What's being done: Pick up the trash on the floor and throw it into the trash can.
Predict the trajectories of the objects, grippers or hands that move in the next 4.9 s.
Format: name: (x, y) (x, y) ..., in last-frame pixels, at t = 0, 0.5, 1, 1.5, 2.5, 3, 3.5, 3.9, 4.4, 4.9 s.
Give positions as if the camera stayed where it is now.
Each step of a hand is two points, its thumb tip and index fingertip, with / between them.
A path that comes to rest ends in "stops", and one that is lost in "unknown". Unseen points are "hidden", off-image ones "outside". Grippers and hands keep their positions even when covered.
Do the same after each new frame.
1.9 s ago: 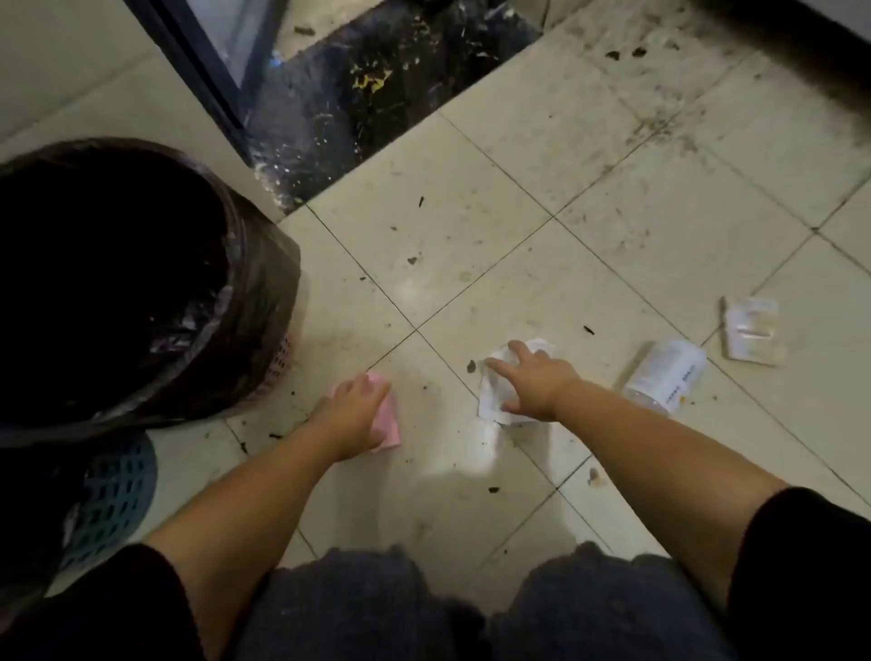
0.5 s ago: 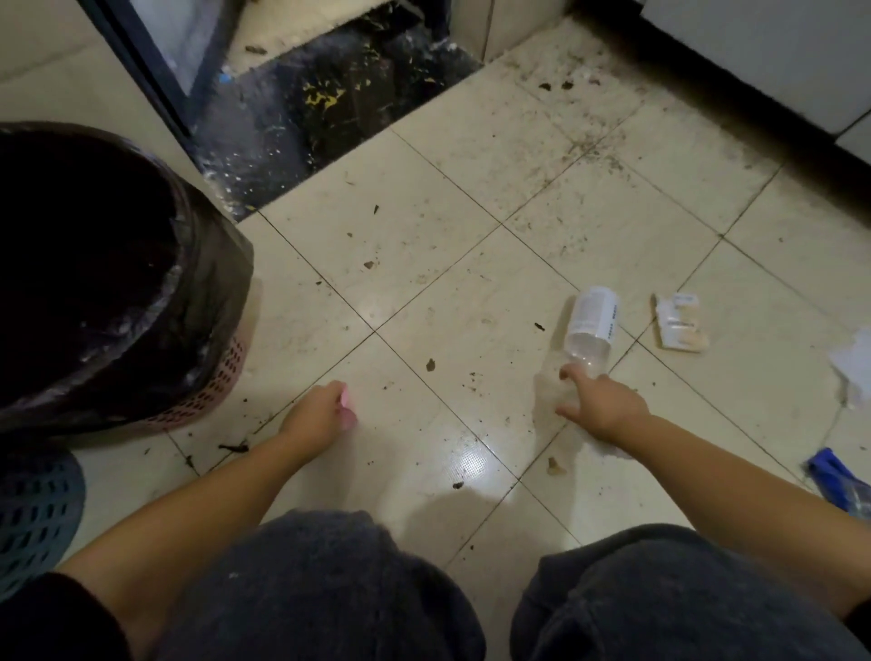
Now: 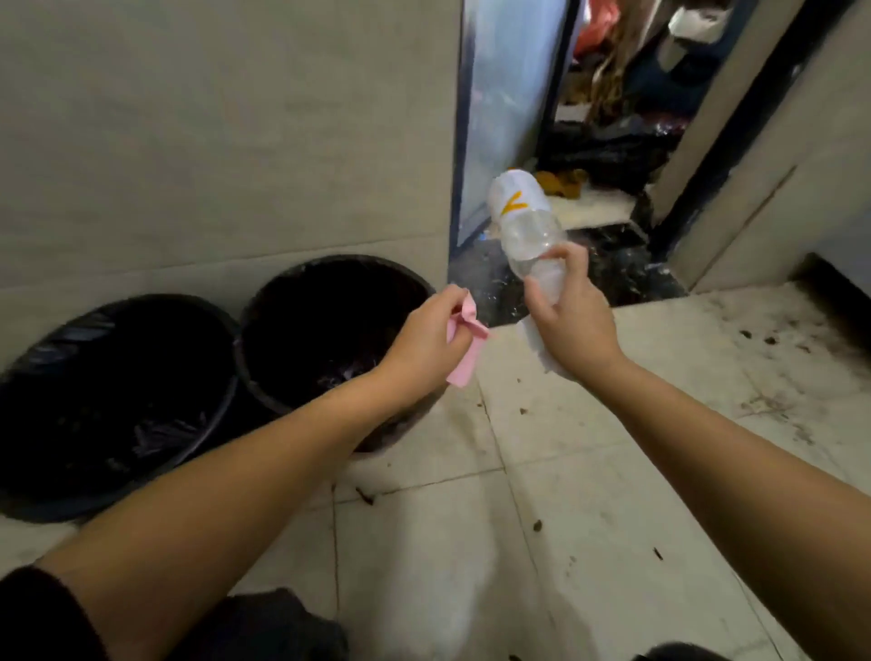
pink paper scrap: (465, 337) (69, 433) (85, 442) (345, 379) hidden hidden hidden hidden hidden hidden
white tissue: (542, 348) (200, 425) (219, 402) (399, 387) hidden hidden hidden hidden hidden hidden
clear bottle with white label: (528, 232) (99, 376) (180, 448) stops
white and tan snack wrapper: (841, 655) (841, 655) (841, 655) (841, 655) (841, 655) (841, 655) (842, 650) outside outside (638, 396)
blue snack wrapper: outside outside outside outside outside outside outside outside outside (734, 409)
white tissue: outside outside outside outside outside outside outside outside outside (683, 373)
left hand: (465, 323)/(472, 320) (31, 426)/(33, 410) (42, 439)/(49, 427) (334, 370)/(336, 360) (836, 640)/(841, 617) outside outside/(824, 655) outside (810, 660)/outside (618, 371)/(614, 372)
right hand: (531, 279)/(549, 255) (108, 396)/(121, 364) (126, 389)/(160, 382) (360, 366)/(368, 355) outside outside outside outside outside (709, 400)/(703, 402)

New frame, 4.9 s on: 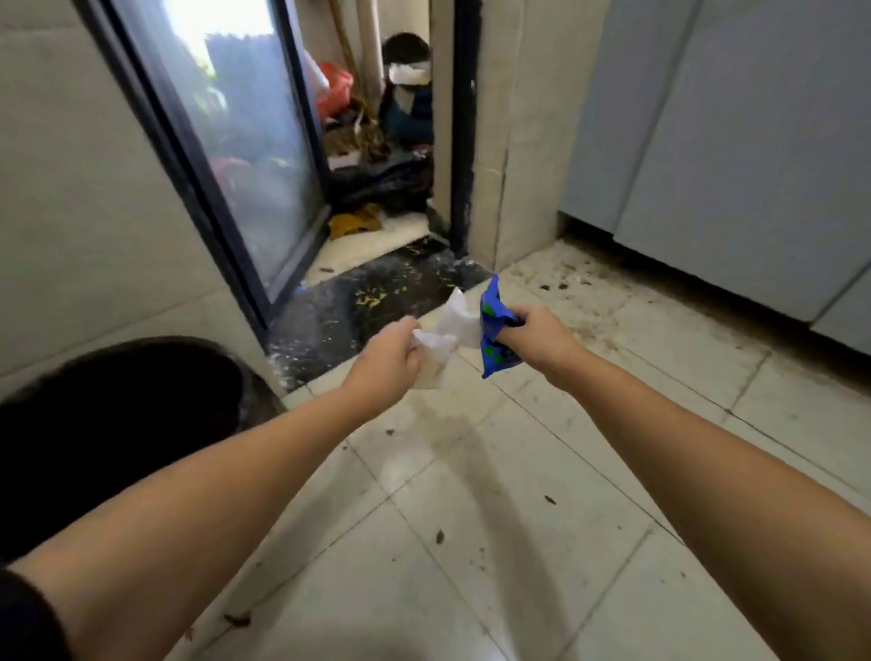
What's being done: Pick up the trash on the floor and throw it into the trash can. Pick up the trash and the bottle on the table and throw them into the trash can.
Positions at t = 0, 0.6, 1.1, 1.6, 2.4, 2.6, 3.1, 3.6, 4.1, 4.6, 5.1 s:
white and tan snack wrapper: (431, 356) (94, 478) outside hidden hidden hidden hidden hidden hidden hidden hidden
blue snack wrapper: (497, 328) (211, 421) (225, 476) stops
white tissue: (459, 319) (119, 418) (43, 395) hidden hidden hidden hidden hidden hidden hidden hidden
left hand: (416, 344)/(416, 347) (116, 450)/(113, 423) (49, 310)/(63, 281) unknown
right hand: (497, 336)/(490, 339) (178, 448)/(192, 407) (183, 239)/(206, 239) outside unknown

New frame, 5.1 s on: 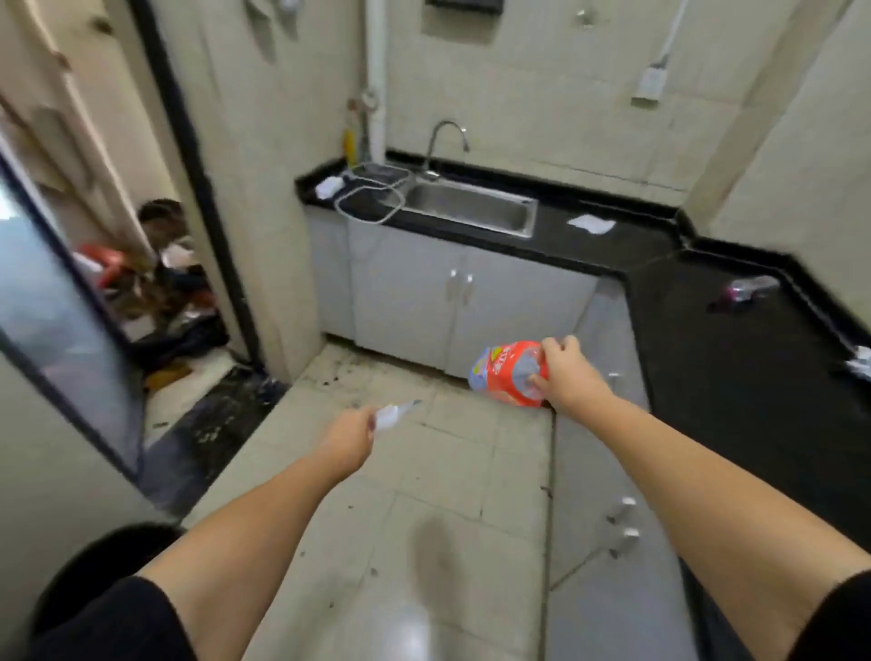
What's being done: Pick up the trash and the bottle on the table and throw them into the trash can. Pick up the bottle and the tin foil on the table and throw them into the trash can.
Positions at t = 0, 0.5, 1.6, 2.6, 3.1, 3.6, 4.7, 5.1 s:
clear plastic wrapper with white label: (393, 414) outside (131, 610) (131, 610) (131, 610) hidden hidden hidden
bottle with red and blue label: (512, 373) (133, 491) (80, 574) outside stops
left hand: (369, 423)/(371, 429) outside outside outside outside (215, 371)/(240, 333) (673, 308)/(688, 296) (714, 300)/(729, 292)
right hand: (534, 379)/(547, 361) (134, 484)/(148, 459) (86, 562)/(91, 544) outside outside (314, 387)/(334, 370) (739, 342)/(753, 341) (782, 337)/(798, 340)

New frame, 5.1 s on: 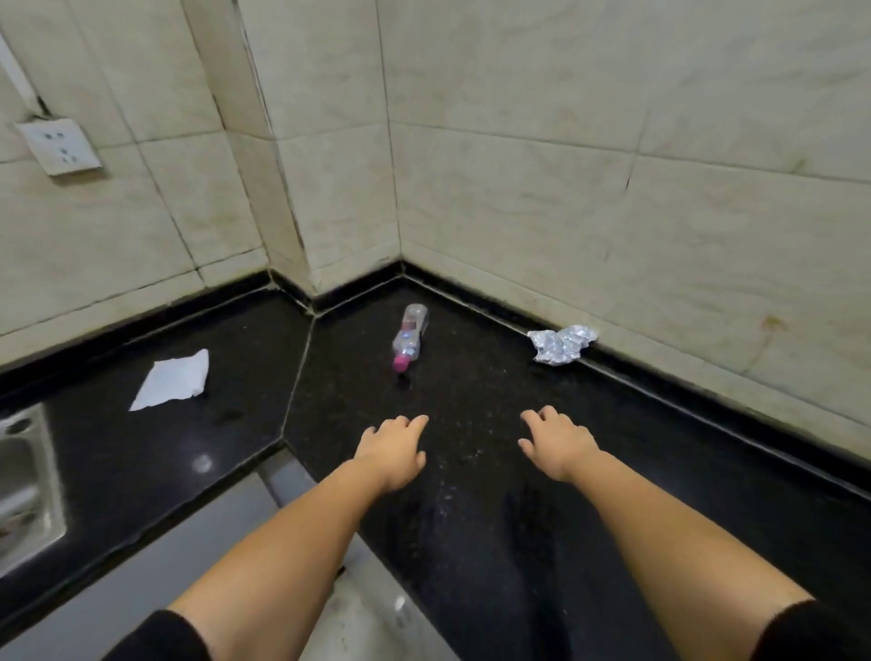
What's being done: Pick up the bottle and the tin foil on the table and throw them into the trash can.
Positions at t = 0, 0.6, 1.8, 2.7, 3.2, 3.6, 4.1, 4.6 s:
small clear bottle with pink cap: (408, 337) (412, 322) (55, 374) (22, 393) outside hidden hidden hidden
crumpled tin foil: (561, 343) (563, 341) (168, 343) (151, 390) outside outside hidden hidden
white tissue: (171, 380) (171, 380) (171, 380) (144, 387) outside hidden hidden hidden
left hand: (423, 451)/(422, 413) (424, 358)/(415, 325) (64, 414)/(31, 382) (42, 424)/outside outside unknown
right hand: (520, 438)/(525, 415) (547, 362)/(535, 334) (170, 340)/(173, 346) (134, 373)/(147, 375) outside outside unknown

